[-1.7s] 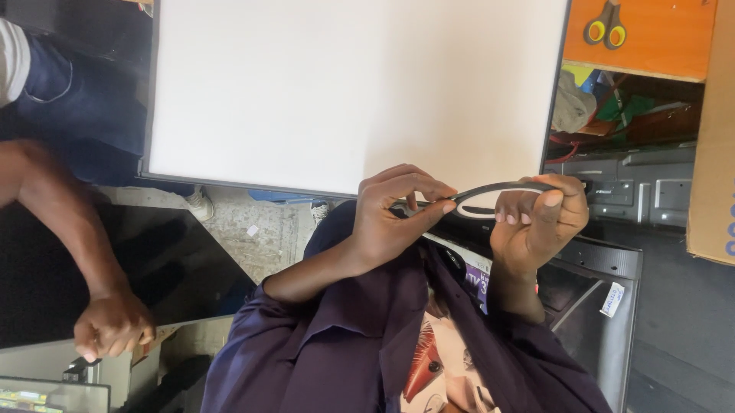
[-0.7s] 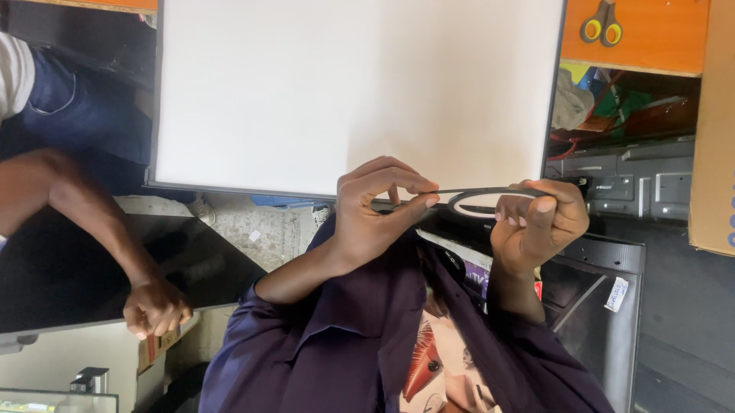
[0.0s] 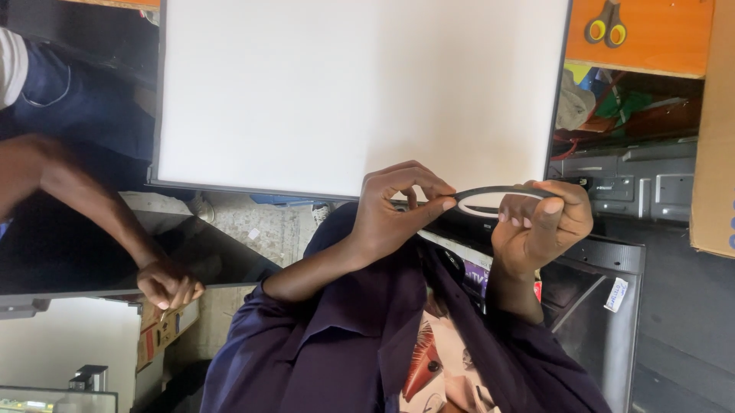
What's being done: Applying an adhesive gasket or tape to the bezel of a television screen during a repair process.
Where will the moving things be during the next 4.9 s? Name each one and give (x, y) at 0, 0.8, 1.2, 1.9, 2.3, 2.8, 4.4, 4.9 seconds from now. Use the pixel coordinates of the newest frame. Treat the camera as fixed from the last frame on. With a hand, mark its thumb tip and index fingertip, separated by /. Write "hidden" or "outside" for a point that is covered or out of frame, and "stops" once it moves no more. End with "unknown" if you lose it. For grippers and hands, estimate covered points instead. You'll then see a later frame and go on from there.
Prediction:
thin black tape roll: (505, 202) (507, 204) (474, 220) (588, 237) (474, 171) (468, 126) hidden hidden
left hand: (454, 200)/(453, 190) (460, 201)/(458, 193) (457, 212)/(452, 201) (457, 216)/(448, 208) (419, 204)/(406, 208) (424, 216)/(409, 227) (372, 272)/(375, 268) (301, 328)/(312, 330)
right hand: (556, 201)/(537, 192) (560, 206)/(541, 195) (549, 225)/(528, 210) (640, 245)/(629, 237) (496, 176)/(494, 180) (479, 134)/(476, 133) unknown

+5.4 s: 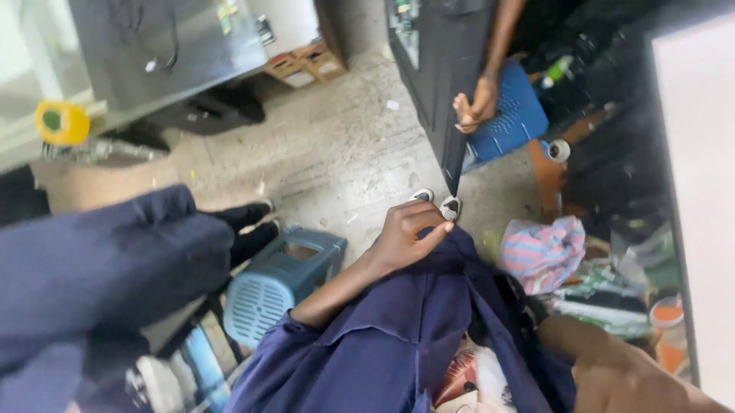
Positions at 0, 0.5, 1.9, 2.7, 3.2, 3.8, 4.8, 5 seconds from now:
black tweezers: hidden hidden (7, 183) (28, 204) (41, 218) (231, 225) (524, 351) (560, 384)
left hand: (450, 225)/(442, 231) (364, 260)/(369, 254) (239, 309)/(228, 301) (163, 280)/(162, 280) (117, 270)/(122, 262) (224, 234)/(228, 226) (543, 327)/(543, 328) (560, 356)/(560, 356)

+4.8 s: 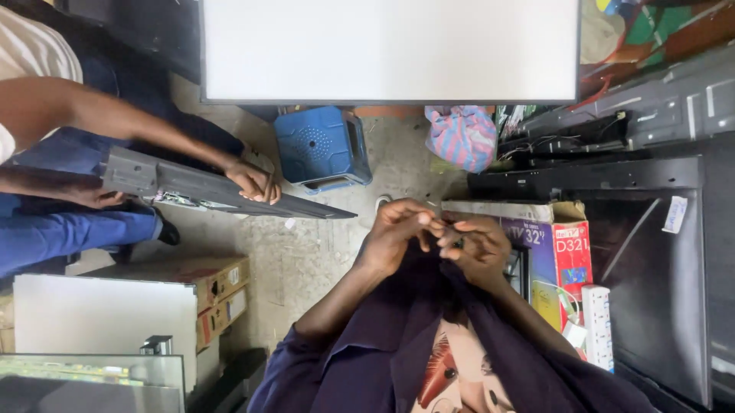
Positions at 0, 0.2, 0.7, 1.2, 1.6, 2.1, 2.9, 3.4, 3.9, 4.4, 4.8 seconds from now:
black tweezers: (455, 237) (492, 218) (546, 219) (569, 165) (590, 142) (621, 137) (669, 84) (670, 80) (647, 99) stops
left hand: (426, 219)/(431, 216) (451, 217)/(455, 214) (434, 175)/(433, 169) (372, 122)/(393, 84) (362, 117)/(379, 83) (359, 109)/(358, 103) (576, 116)/(584, 138) (569, 141)/(572, 154) (501, 170)/(540, 171) (497, 191)/(537, 193) (500, 188)/(542, 189)
right hand: (450, 253)/(455, 226) (497, 219)/(491, 208) (551, 214)/(540, 211) (569, 159)/(559, 158) (592, 132)/(581, 133) (627, 122)/(618, 128) (633, 82)/(659, 79) (622, 88)/(654, 76) (603, 103)/(619, 101) (600, 115)/(625, 102) (599, 113)/(624, 101)

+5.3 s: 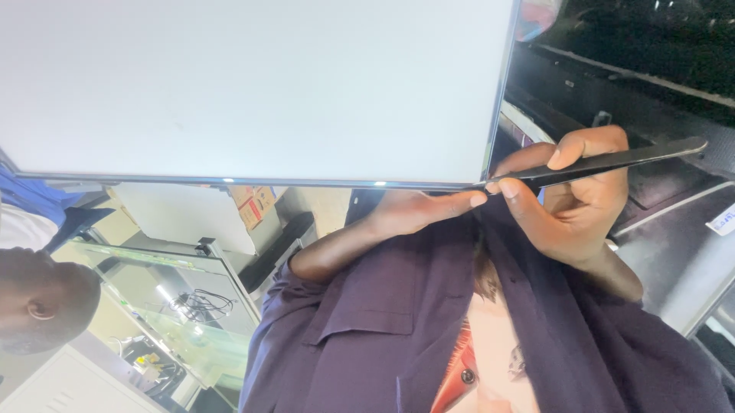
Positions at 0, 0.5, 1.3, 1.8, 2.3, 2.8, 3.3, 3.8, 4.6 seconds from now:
left hand: (441, 156)/(491, 172) (475, 202)/(492, 163) (463, 178)/(498, 164) (476, 195)/(498, 172) (483, 197)/(500, 168) (486, 195)/(497, 178) (482, 197)/(497, 160) (484, 195)/(497, 159) (488, 198)/(499, 161)

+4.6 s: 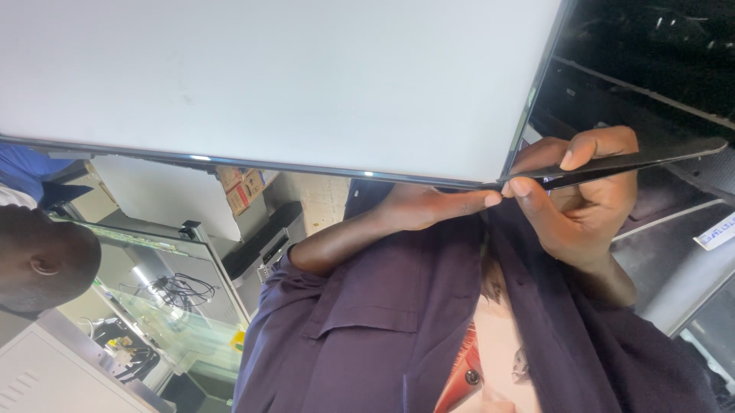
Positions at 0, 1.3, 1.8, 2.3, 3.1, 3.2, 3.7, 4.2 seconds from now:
black tweezers: (609, 165) (609, 169) (609, 170) (609, 165) (597, 164) (599, 165) (605, 158) (495, 181)
left hand: (498, 203)/(509, 166) (498, 198)/(511, 177) (497, 202)/(511, 174) (494, 205)/(507, 175) (479, 170)/(493, 196) (486, 172)/(496, 197) (484, 187)/(493, 189) (489, 181)/(489, 178)
right hand: (517, 175)/(564, 163) (518, 175)/(560, 169) (517, 178)/(565, 167) (519, 176)/(564, 166) (511, 180)/(558, 165) (511, 180)/(556, 165) (520, 176)/(565, 159) (504, 158)/(485, 168)

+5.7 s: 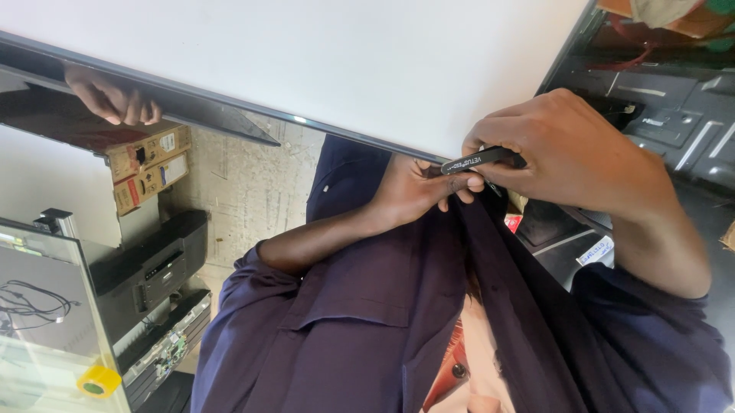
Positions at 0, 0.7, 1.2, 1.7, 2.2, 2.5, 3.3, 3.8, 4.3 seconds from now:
black tweezers: (479, 161) (467, 159) (462, 159) (468, 157) (462, 155) (462, 156) (523, 146) (572, 146) (611, 150)
left hand: (476, 179)/(478, 180) (473, 177)/(474, 181) (470, 173)/(470, 182) (473, 173)/(474, 177) (473, 173)/(472, 179) (471, 172)/(471, 179) (480, 179)/(479, 175) (477, 201)/(478, 181) (474, 190)/(481, 183)
right hand: (475, 164)/(479, 175) (475, 168)/(484, 174) (483, 166)/(491, 173) (475, 168)/(493, 175) (471, 170)/(509, 165) (482, 170)/(514, 165) (494, 141)/(489, 146) (524, 143)/(518, 141) (625, 133)/(560, 164)

